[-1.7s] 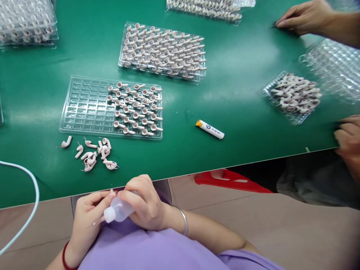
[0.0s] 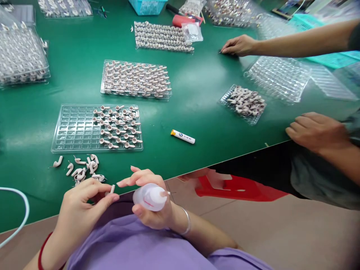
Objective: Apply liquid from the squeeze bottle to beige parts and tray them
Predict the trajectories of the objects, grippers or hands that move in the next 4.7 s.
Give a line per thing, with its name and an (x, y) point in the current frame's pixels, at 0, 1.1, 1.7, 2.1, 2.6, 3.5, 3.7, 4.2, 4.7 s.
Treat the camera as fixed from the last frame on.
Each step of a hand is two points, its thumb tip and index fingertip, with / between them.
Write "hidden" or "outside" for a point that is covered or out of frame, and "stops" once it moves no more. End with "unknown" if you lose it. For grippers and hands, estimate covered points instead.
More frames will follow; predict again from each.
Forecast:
translucent squeeze bottle: (150, 197) (158, 174) (157, 173) (128, 167) (131, 195) (131, 190) (127, 200) (127, 204) (127, 204)
beige earbud shell: (112, 190) (96, 130) stops
beige earbud shell: (95, 158) (95, 158) (98, 157) (112, 169) (111, 200) (93, 199) stops
left hand: (116, 194)/(113, 195) (92, 132)/(95, 131) (94, 156)/(95, 159) (102, 177)/(107, 172) (113, 201)/(120, 202) (92, 203)/(96, 196) (88, 204)/(90, 195) stops
right hand: (133, 212)/(136, 188) (142, 179)/(147, 167) (140, 179)/(147, 166) (112, 176)/(122, 162) (115, 208)/(119, 189) (127, 202)/(129, 178) (125, 211)/(121, 192) stops

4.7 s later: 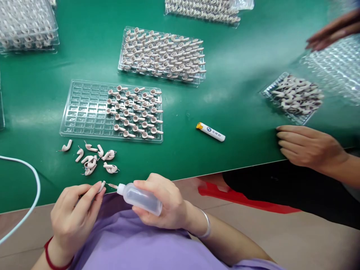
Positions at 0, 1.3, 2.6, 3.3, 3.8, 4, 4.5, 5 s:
translucent squeeze bottle: (141, 199) (128, 216) (173, 167) (170, 165) stops
beige earbud shell: (102, 186) (114, 198) (122, 196) (109, 142) (106, 118) (110, 117) (111, 119) (111, 119)
beige earbud shell: (110, 154) (110, 154) (110, 154) (110, 154) (110, 154) (110, 154) (110, 154) (112, 147)
left hand: (97, 192)/(101, 184) (118, 199)/(121, 202) (123, 199)/(123, 197) (114, 148)/(106, 145) (105, 119)/(105, 118) (109, 116)/(110, 119) (115, 154)/(107, 154) (119, 151)/(110, 154)
right hand: (136, 206)/(133, 184) (129, 199)/(123, 199) (150, 175)/(166, 158) (156, 171)/(169, 156) stops

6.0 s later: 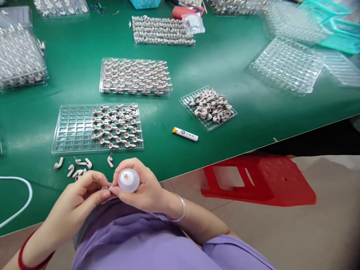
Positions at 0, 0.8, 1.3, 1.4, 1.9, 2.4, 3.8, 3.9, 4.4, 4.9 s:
translucent squeeze bottle: (129, 181) (131, 198) (133, 199) (130, 195) (130, 194) (131, 187) (127, 202) (127, 202) (129, 205) (115, 225)
beige earbud shell: (107, 188) (111, 205) (111, 205) (112, 204) (91, 202) (93, 198) (94, 198) (94, 198) (99, 213) (105, 208)
left hand: (110, 190)/(109, 189) (112, 208)/(116, 218) (113, 207)/(119, 209) (111, 207)/(118, 209) (90, 208)/(92, 199) (90, 205)/(93, 194) (92, 205)/(95, 194) (91, 205)/(95, 194) (98, 217)/(100, 209) (109, 211)/(112, 214)
right hand: (113, 193)/(117, 175) (115, 214)/(116, 195) (114, 214)/(118, 194) (115, 214)/(120, 188) (126, 209)/(126, 187) (133, 198)/(127, 179) (122, 213)/(117, 192) (122, 213)/(117, 192) (124, 213)/(122, 192) (117, 212)/(113, 212)

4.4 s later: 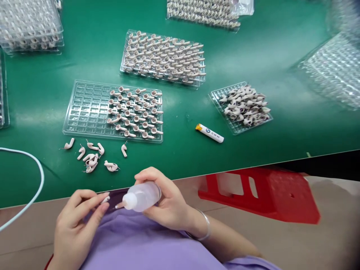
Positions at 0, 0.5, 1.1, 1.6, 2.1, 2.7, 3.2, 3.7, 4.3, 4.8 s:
translucent squeeze bottle: (142, 197) (123, 214) (121, 214) (120, 212) (169, 175) (156, 184) (170, 161) (171, 160) (154, 158) (141, 159)
beige earbud shell: (106, 200) (111, 194) (112, 194) (112, 193) (122, 198) (130, 193) (112, 135) (114, 130) (110, 131) (110, 131)
left hand: (104, 203)/(108, 195) (116, 199)/(118, 201) (117, 197)/(119, 197) (118, 196)/(118, 200) (122, 202)/(124, 198) (129, 197)/(130, 195) (108, 140)/(111, 138) (109, 137)/(116, 136) (120, 152)/(117, 151) (124, 149)/(122, 156)
right hand: (134, 204)/(136, 182) (125, 201)/(122, 201) (127, 199)/(121, 200) (126, 199)/(120, 199) (150, 177)/(162, 167) (138, 189)/(151, 176) (156, 158)/(168, 154) (156, 158)/(167, 153) (141, 164)/(150, 150) (128, 167)/(135, 151)

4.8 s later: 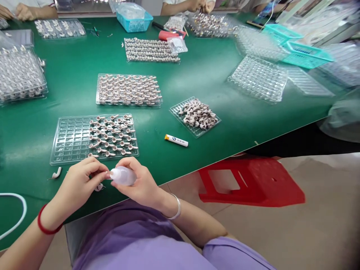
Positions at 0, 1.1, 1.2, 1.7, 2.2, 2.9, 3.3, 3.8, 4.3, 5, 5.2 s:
translucent squeeze bottle: (123, 176) (132, 195) (132, 194) (127, 189) (122, 210) (121, 212) (125, 202) (116, 232) (117, 229) (114, 230) (114, 229)
beige earbud shell: (108, 175) (112, 203) (113, 204) (95, 207) (89, 206) (90, 205) (90, 207) (107, 218) (106, 215) stops
left hand: (108, 170)/(108, 177) (114, 206)/(118, 218) (114, 207)/(118, 218) (97, 211)/(100, 206) (91, 211)/(91, 208) (92, 210)/(92, 208) (92, 215)/(93, 209) (108, 220)/(113, 216) (109, 218)/(113, 219) (111, 216)/(111, 218) (109, 217)/(110, 217)
right hand: (113, 185)/(117, 170) (116, 209)/(122, 190) (115, 211)/(123, 190) (119, 206)/(123, 179) (119, 223)/(112, 201) (119, 223)/(111, 202) (124, 215)/(121, 190) (118, 220)/(111, 219) (117, 217)/(113, 217) stops

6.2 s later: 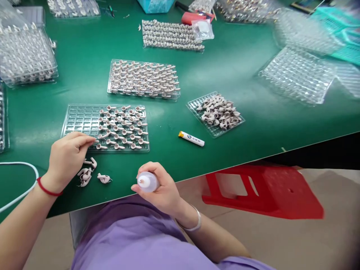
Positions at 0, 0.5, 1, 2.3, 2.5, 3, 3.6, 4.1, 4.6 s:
translucent squeeze bottle: (147, 181) (147, 182) (142, 179) (125, 197) (129, 193) (129, 202) (130, 201) (121, 219) (116, 225)
beige earbud shell: (87, 161) (87, 160) (89, 171) (106, 209) (94, 194) (94, 194) (94, 195) (105, 213) (108, 210)
left hand: (92, 140)/(97, 142) (82, 155)/(90, 157) (88, 176)/(91, 171) (102, 213)/(109, 205) (92, 201)/(97, 193) (93, 199)/(96, 192) (92, 199)/(96, 191) (107, 221)/(109, 210) (109, 211)/(114, 209)
right hand: (134, 187)/(141, 176) (133, 187)/(140, 176) (127, 189)/(134, 174) (117, 224)/(118, 189) (125, 205)/(126, 184) (125, 212)/(121, 191) (126, 213)/(122, 190) (120, 215)/(118, 208) (124, 213)/(118, 217)

